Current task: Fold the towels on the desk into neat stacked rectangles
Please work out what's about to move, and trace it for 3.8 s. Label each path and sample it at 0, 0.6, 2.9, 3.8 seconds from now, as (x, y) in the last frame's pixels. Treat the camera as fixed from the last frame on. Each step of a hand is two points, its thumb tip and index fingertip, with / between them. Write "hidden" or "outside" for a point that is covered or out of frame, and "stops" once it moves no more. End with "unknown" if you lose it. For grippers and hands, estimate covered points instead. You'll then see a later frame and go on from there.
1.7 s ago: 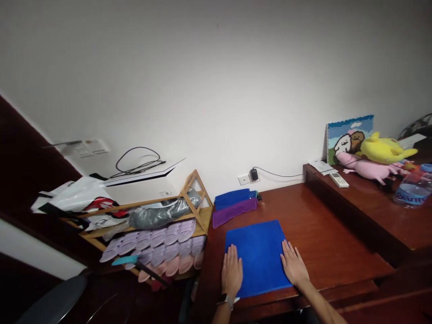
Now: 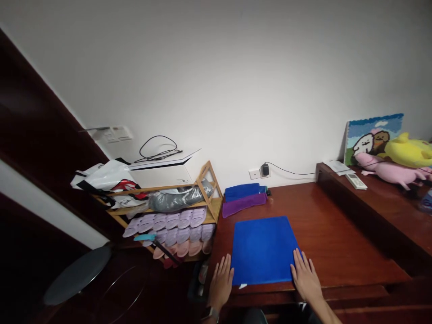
blue square folded towel: (265, 250) (272, 245) (301, 200) (301, 200)
purple towel: (244, 203) (244, 203) (248, 246) (253, 278)
left hand: (232, 268)/(231, 254) (225, 247)/(225, 238) (226, 249)/(229, 245) (255, 292)/(258, 284)
right hand: (292, 266)/(294, 252) (263, 249)/(268, 235) (262, 269)/(264, 265) (261, 292)/(261, 289)

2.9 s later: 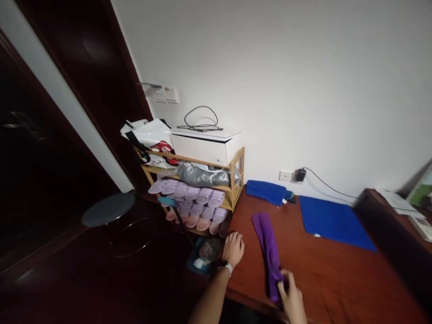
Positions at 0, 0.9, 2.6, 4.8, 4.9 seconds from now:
purple towel: (269, 250) (275, 286) (285, 299) (298, 276) (298, 277)
left hand: (241, 241)/(244, 238) (271, 306)/(271, 295) (264, 303)/(264, 299) (211, 269)/(211, 268) (210, 271)/(211, 270)
right hand: (279, 281)/(279, 276) (284, 314)/(279, 306) (318, 308)/(310, 304) outside outside

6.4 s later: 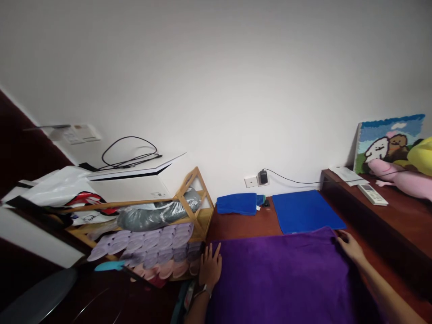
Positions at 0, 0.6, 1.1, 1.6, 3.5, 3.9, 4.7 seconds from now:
purple towel: (283, 279) (282, 280) (281, 276) (281, 282) (264, 298) (239, 305) (231, 304)
left hand: (217, 256)/(219, 244) (222, 250)/(221, 239) (223, 249)/(220, 238) (232, 244)/(229, 234) (300, 321)/(294, 320) outside outside
right hand: (336, 236)/(336, 231) (333, 222)/(332, 224) (331, 225)/(334, 227) (383, 311)/(384, 307) unknown

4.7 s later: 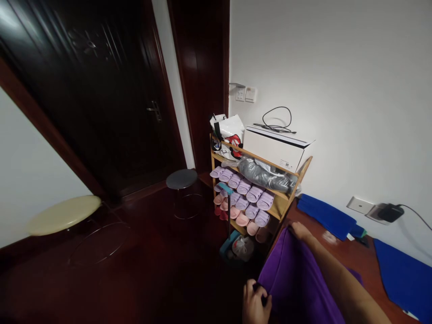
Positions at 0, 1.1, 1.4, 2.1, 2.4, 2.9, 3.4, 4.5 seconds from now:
purple towel: (297, 283) outside outside outside (371, 306) (336, 287) (342, 308) (338, 306)
left hand: (265, 297)/(267, 299) (350, 257)/(345, 255) (411, 307)/(380, 284) (363, 287)/(363, 285) (333, 219)/(335, 222) (289, 292)/(291, 285) (286, 289)/(285, 294) (290, 297)/(284, 292)
right hand: (289, 227)/(286, 228) outside unknown

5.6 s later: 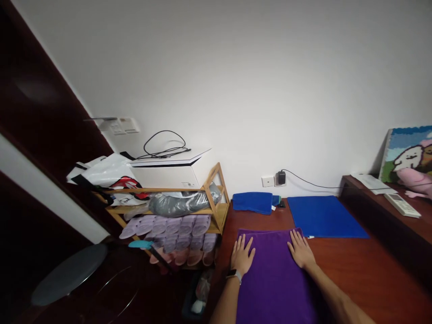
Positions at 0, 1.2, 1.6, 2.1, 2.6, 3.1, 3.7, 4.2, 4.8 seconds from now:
purple towel: (273, 277) (270, 283) (272, 285) (273, 288) (268, 279) (268, 283) (269, 279) stops
left hand: (253, 249)/(252, 237) (242, 282)/(244, 265) outside/(257, 322) (261, 309)/(268, 300) (242, 263)/(238, 251) (256, 259)/(258, 247) (259, 243)/(258, 232) (253, 246)/(252, 234) (237, 303)/(241, 280)
right hand: (287, 242)/(290, 231) (302, 313)/(299, 288) outside/(313, 304) (309, 285)/(310, 275) (302, 275)/(302, 258) (285, 256)/(289, 243) (280, 241)/(284, 230) (283, 249)/(287, 237) (301, 293)/(301, 272)

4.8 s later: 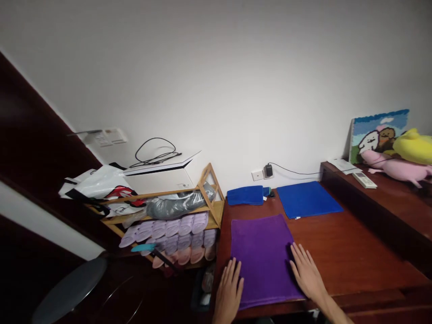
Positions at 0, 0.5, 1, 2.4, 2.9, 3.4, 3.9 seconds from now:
purple towel: (265, 259) (265, 259) (268, 260) (307, 174) (309, 200) (309, 204) (309, 204)
left hand: (237, 280)/(239, 261) (228, 312)/(244, 298) (230, 302)/(239, 294) (283, 160)/(285, 160) (294, 218)/(297, 220) (285, 233)/(289, 228) (242, 242)/(245, 233)
right hand: (290, 262)/(290, 246) (320, 301)/(302, 285) (330, 300)/(313, 288) (348, 149)/(345, 150) (347, 212)/(340, 211) (349, 227)/(344, 222) (262, 210)/(259, 206)

